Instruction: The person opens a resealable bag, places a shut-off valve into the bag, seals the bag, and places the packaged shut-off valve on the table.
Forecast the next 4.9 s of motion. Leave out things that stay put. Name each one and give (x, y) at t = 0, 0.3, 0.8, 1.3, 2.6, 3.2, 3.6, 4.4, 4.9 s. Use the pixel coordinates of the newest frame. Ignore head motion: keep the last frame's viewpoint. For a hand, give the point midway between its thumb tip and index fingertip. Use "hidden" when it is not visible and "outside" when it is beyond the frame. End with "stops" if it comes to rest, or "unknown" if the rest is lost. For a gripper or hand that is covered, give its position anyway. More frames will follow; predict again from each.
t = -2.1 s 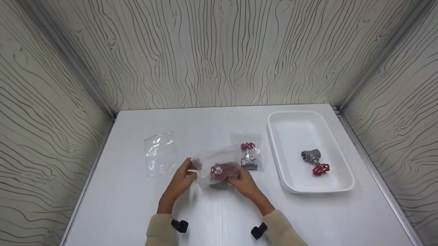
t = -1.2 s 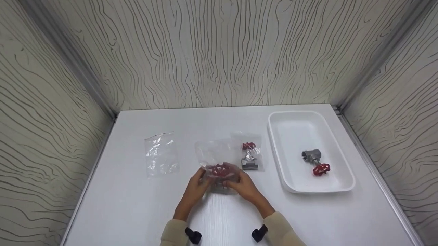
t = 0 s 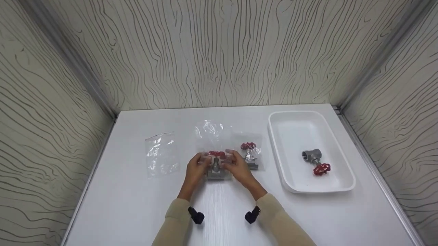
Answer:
clear resealable bag with red strip: (162, 154) (162, 154) (162, 154) (162, 154) (162, 154) (162, 154) (162, 154) (165, 160) (169, 163)
left hand: (214, 161) (214, 161) (215, 162) (214, 163) (178, 164) (158, 169) (156, 170) (159, 174) (166, 168)
right hand: (229, 163) (230, 162) (230, 162) (230, 163) (213, 166) (193, 173) (187, 173) (189, 173) (194, 171)

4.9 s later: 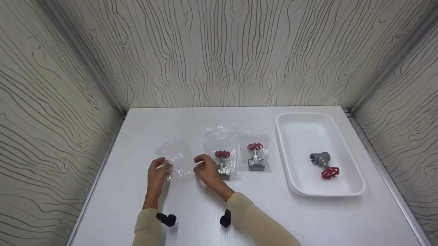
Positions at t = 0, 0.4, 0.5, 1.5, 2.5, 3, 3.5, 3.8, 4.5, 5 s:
clear resealable bag with red strip: (176, 161) (185, 157) (188, 156) (220, 157) (238, 174) (242, 179) (242, 183) (242, 182) (248, 178) (242, 177)
left hand: (172, 166) (179, 163) (183, 163) (207, 161) (228, 168) (234, 172) (234, 176) (233, 173) (241, 175) (247, 173)
right hand: (201, 170) (207, 164) (210, 162) (231, 165) (259, 172) (264, 176) (265, 176) (266, 177) (267, 177) (253, 186)

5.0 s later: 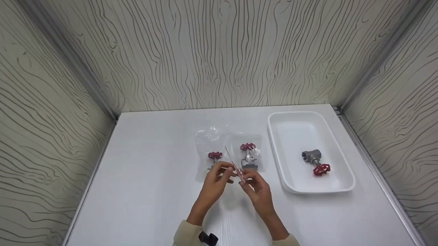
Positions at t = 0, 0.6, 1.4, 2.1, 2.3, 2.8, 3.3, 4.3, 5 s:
left hand: (239, 173) (237, 173) (243, 180) (239, 179) (234, 178) (227, 173) (227, 173) (238, 186) (234, 176)
right hand: (247, 186) (241, 192) (242, 181) (241, 180) (244, 178) (252, 171) stops

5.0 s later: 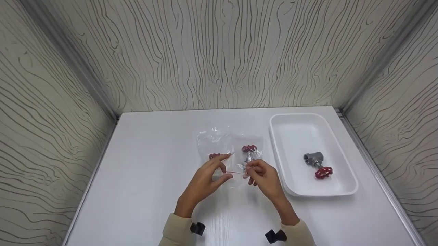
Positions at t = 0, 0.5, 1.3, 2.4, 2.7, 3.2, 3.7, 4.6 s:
right hand: (252, 173) (254, 171) (263, 163) (293, 153) (300, 153) (310, 155) (317, 157) (319, 162)

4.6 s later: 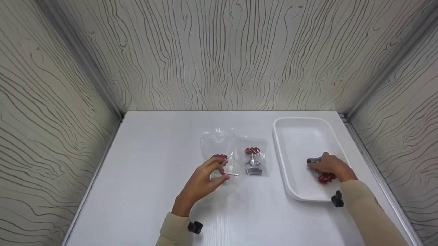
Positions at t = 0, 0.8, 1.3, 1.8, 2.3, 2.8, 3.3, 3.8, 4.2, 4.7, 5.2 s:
metal shut-off valve with red handwheel: (320, 169) (321, 167) (320, 166) (321, 165) (318, 164) (315, 163) (312, 161) (307, 160) (304, 159) (299, 159) (291, 159)
right hand: (322, 167) (322, 167) (321, 170) (320, 171) (317, 170) (314, 169) (311, 167) (305, 165) (303, 165) (297, 164) (290, 163)

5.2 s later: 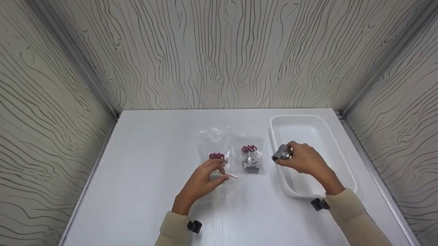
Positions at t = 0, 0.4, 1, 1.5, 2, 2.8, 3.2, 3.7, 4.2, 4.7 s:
clear resealable bag with red strip: (231, 177) (232, 178) (234, 180) (235, 181) (238, 182) (239, 188) (238, 191) (237, 194) (236, 195) (237, 198)
metal shut-off valve with red handwheel: (288, 157) (280, 157) (273, 158) (264, 162) (260, 167) (253, 178) (250, 185) (249, 187) stops
left hand: (232, 182) (233, 183) (236, 185) (239, 186) (243, 187) (247, 190) (249, 193) (249, 194) (249, 197) (249, 201)
right hand: (286, 161) (279, 163) (272, 167) (264, 170) (261, 176) (256, 188) (256, 194) (253, 198) stops

